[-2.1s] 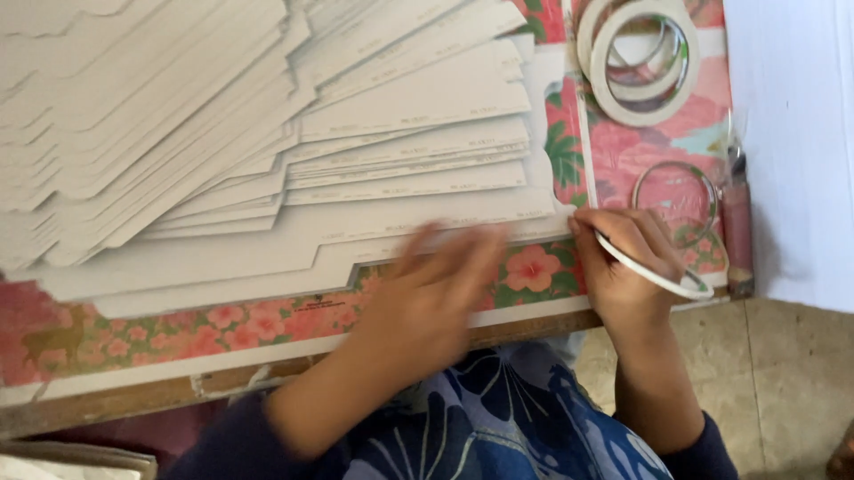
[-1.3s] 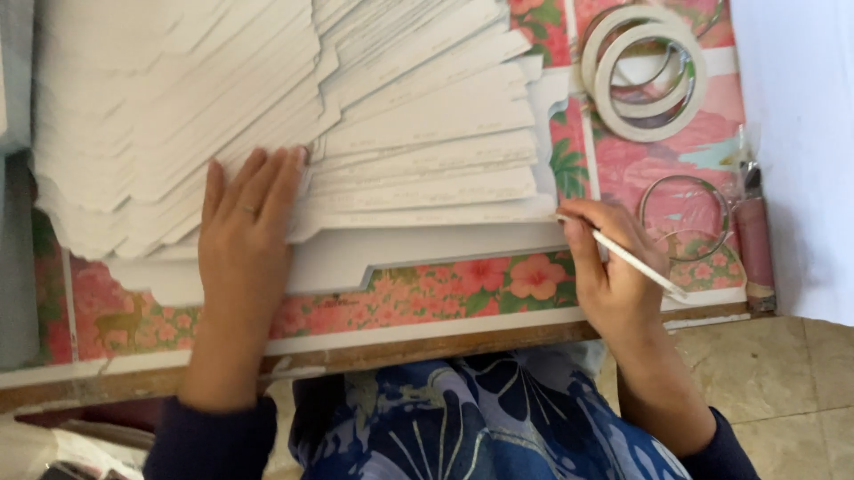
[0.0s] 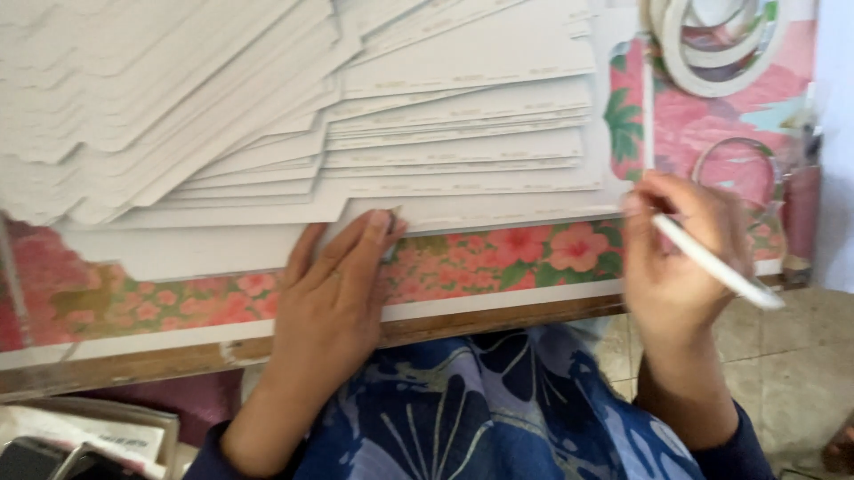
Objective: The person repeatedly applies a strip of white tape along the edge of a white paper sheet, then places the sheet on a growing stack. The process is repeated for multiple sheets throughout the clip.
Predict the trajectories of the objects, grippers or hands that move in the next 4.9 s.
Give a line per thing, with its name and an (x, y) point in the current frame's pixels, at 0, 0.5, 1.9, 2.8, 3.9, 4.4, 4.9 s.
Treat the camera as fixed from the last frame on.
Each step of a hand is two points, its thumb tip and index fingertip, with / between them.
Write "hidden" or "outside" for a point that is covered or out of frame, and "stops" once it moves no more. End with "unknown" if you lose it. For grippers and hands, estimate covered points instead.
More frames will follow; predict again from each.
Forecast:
thin white tape roll: (718, 264) (717, 247) (650, 247) (713, 244) (730, 250) (626, 261) (671, 270)
small metal blade: (394, 217) hidden hidden hidden hidden (446, 178) (406, 219)
white die-cut paper sheet: hidden hidden (330, 252) (330, 252) (325, 194) hidden hidden
left hand: (374, 262)/(384, 220) (597, 251)/(645, 202) (465, 224)/(479, 178) (411, 265)/(433, 222) (483, 239)/(516, 184) (427, 242)/(439, 190) (382, 266)/(397, 222)
right hand: (636, 193)/(647, 183) (632, 203)/(649, 215) (560, 222)/(546, 207) (645, 189)/(648, 192) (663, 193)/(657, 168) (532, 234)/(518, 213) (580, 214)/(569, 187)

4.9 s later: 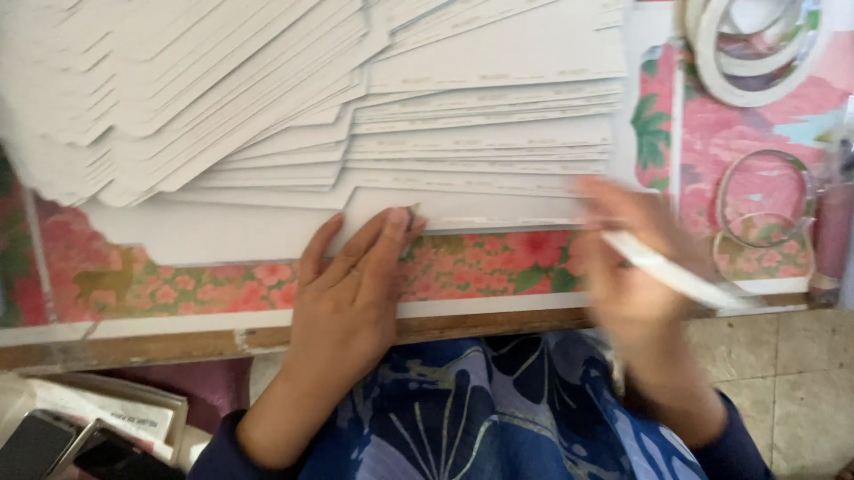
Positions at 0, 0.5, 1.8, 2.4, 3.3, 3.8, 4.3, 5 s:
thin white tape roll: (683, 277) (743, 266) (674, 368) (575, 278) (842, 245) (759, 272) (677, 369) (692, 294)
small metal blade: (412, 213) hidden (608, 212) (408, 216) (374, 136) (353, 86) (607, 214) (422, 228)
white die-cut paper sheet: hidden hidden (350, 225) (350, 225) (389, 211) (357, 175) hidden hidden
left hand: (386, 259)/(403, 216) (581, 268)/(634, 218) (613, 252)/(605, 205) (380, 264)/(399, 221) (474, 213)/(586, 219) (302, 124)/(345, 83) (605, 253)/(601, 207) (394, 267)/(416, 233)
right hand: (591, 216)/(581, 187) (655, 206)/(662, 206) (564, 315)/(566, 304) (499, 231)/(494, 204) (780, 181)/(788, 175) (702, 220)/(676, 182) (589, 312)/(584, 298) (611, 234)/(607, 213)

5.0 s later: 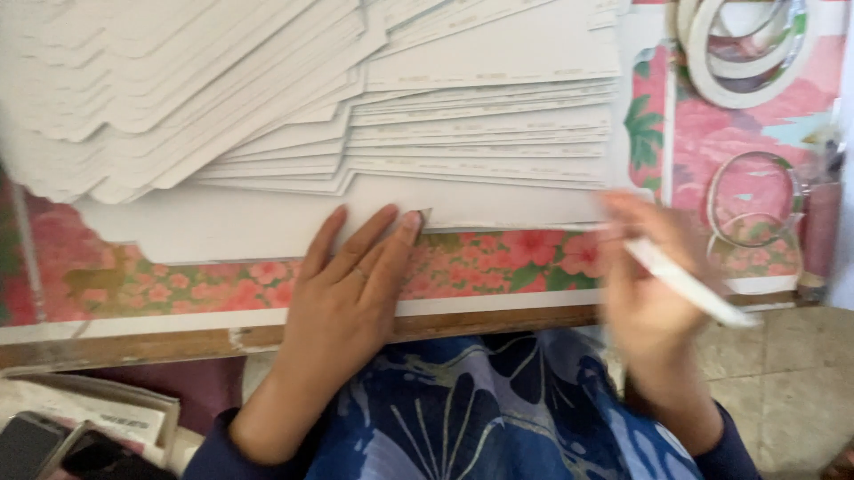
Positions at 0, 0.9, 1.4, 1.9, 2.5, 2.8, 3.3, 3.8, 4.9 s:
thin white tape roll: (691, 283) (774, 245) (771, 265) (740, 311) (686, 282) (761, 261) (777, 248) (704, 236) (559, 250)
small metal blade: (423, 217) (445, 161) (613, 183) (519, 200) (413, 219) (439, 227) (694, 222) (348, 112) (401, 234)
white die-cut paper sheet: (360, 211) (382, 205) (354, 194) (359, 201) (359, 201) (359, 201) (359, 201) hidden hidden
white die-cut paper sheet: hidden hidden (367, 241) (367, 241) (367, 241) (367, 241) (367, 241) (359, 192) hidden
left hand: (395, 257)/(417, 222) (395, 182)/(435, 155) (560, 236)/(604, 188) (550, 239)/(586, 189) (384, 267)/(406, 223) (405, 257)/(433, 232) (593, 262)/(681, 229) (312, 157)/(343, 109) (386, 277)/(399, 236)
right hand: (611, 223)/(607, 203) (697, 183)/(719, 188) (708, 199)/(688, 168) (630, 254)/(631, 233) (599, 218)/(593, 196) (676, 199)/(677, 200) (693, 212)/(689, 192) (618, 196)/(627, 193) (473, 217)/(457, 202)

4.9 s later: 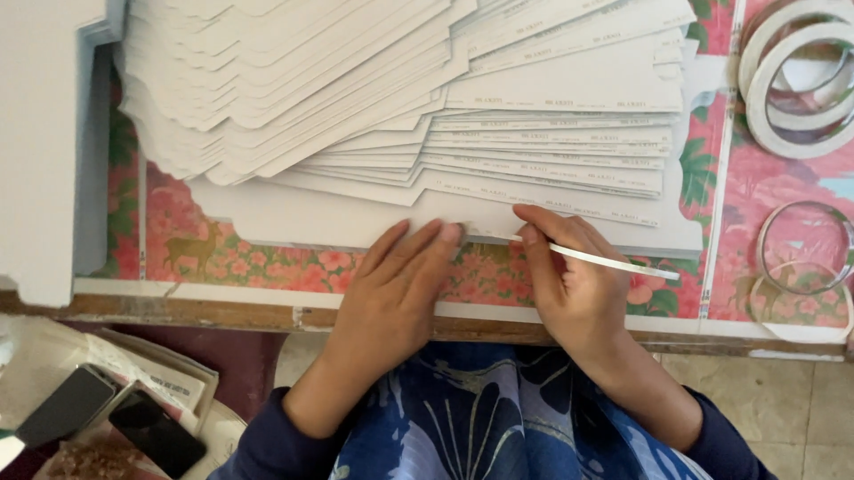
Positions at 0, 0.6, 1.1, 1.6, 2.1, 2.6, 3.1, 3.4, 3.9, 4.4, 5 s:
thin white tape roll: (614, 263) (795, 298) outside (844, 293) (766, 292) (642, 250) (783, 287) (821, 275) (768, 256) (742, 312) (628, 245)
small metal blade: (460, 231) hidden hidden hidden hidden (495, 208) hidden hidden hidden (638, 208) (471, 222)
white die-cut paper sheet: (394, 216) (394, 216) (472, 195) (426, 190) (443, 195) (443, 195) (443, 195) (443, 195) hidden hidden hidden
white die-cut paper sheet: hidden hidden hidden (429, 228) (429, 228) (429, 228) (429, 228) (429, 228) (426, 176) hidden hidden
left hand: (440, 270)/(460, 232) (496, 273)/(551, 233) (551, 204)/(598, 166) (563, 206)/(622, 186) (547, 213)/(617, 172) (464, 252)/(491, 210) (478, 266)/(554, 240) (628, 263)/(702, 283) (404, 150)/(430, 97) (633, 275)/(636, 201) (445, 258)/(464, 226)
right hand: (531, 223)/(517, 207) (724, 229)/(730, 225) (850, 219)/(852, 208) (784, 222)/(762, 196) (662, 239)/(651, 219) (555, 215)/(547, 191) (710, 216)/(712, 213) (713, 217)/(711, 222) (686, 198)/(703, 195) (663, 256)/(665, 246) (547, 215)/(530, 200)

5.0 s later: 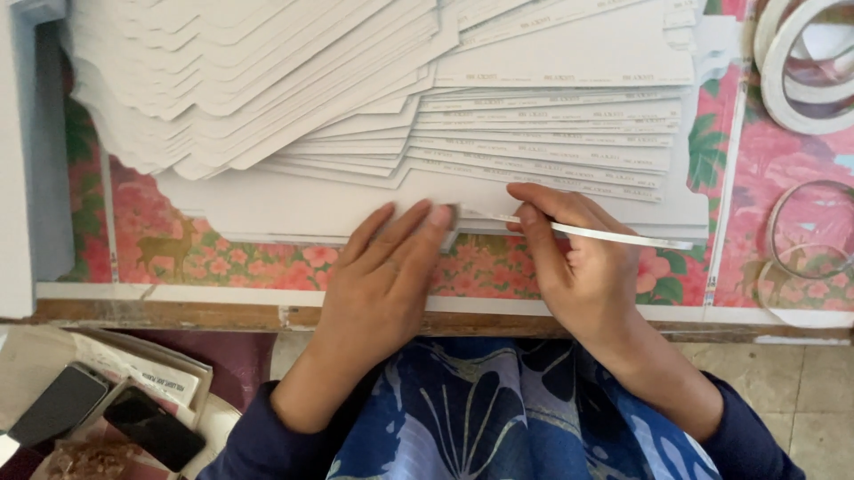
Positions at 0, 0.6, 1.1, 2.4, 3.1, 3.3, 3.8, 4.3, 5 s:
thin white tape roll: (621, 237) (799, 271) outside (647, 237) (803, 285) (794, 283) (823, 258) (831, 289) (642, 250)
small metal blade: (452, 215) (531, 206) hidden (446, 177) (498, 208) (499, 193) (502, 151) (648, 186) (450, 212)
white die-cut paper sheet: (400, 200) (400, 200) (479, 192) (390, 193) hidden hidden hidden hidden hidden
white die-cut paper sheet: hidden hidden hidden (386, 213) (386, 213) (386, 213) (437, 201) (401, 166) hidden
left hand: (425, 254)/(445, 220) (502, 255)/(526, 208) (518, 175)/(618, 169) (435, 228)/(434, 181) (464, 244)/(492, 206) (601, 267)/(672, 218) (451, 178)/(497, 148) (608, 247)/(646, 189) (427, 255)/(438, 213)
right hand: (534, 206)/(516, 189) (723, 203)/(722, 202) outside (557, 208)/(542, 187) (738, 209)/(733, 203) (718, 208)/(719, 209) (727, 208)/(768, 174) (760, 212)/(754, 183) (554, 213)/(535, 190)

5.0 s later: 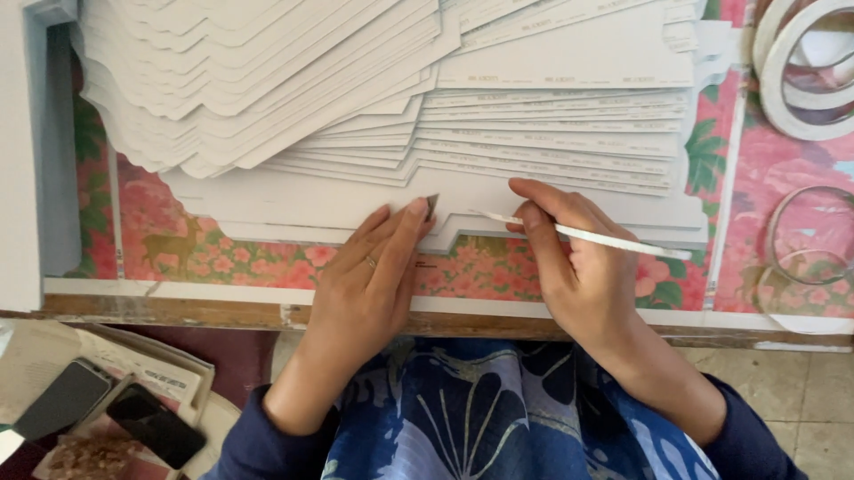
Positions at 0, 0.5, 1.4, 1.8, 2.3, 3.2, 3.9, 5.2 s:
thin white tape roll: (622, 243) (819, 263) (807, 243) (822, 283) (675, 247) (782, 273) (808, 258) (617, 235)
small metal blade: (431, 205) (466, 202) (487, 126) (480, 143) (471, 161) (510, 207) (462, 116) (472, 203)
white die-cut paper sheet: (400, 200) (400, 200) (432, 191) (406, 174) hidden hidden hidden hidden
white die-cut paper sheet: hidden hidden hidden (394, 210) (394, 210) (394, 210) (434, 195) hidden
left hand: (410, 249)/(419, 206) (431, 242)/(458, 204) (413, 146)/(484, 122) (561, 238)/(618, 190) (446, 225)/(471, 168) (484, 263)/(504, 214) (427, 155)/(453, 119) (442, 249)/(466, 206)
right hand: (535, 207)/(516, 184) (736, 199)/(739, 187) (720, 200)/(721, 195) (745, 214)/(738, 183) (580, 219)/(560, 198) (714, 212)/(720, 214) (729, 199)/(737, 212) (532, 198)/(517, 175)

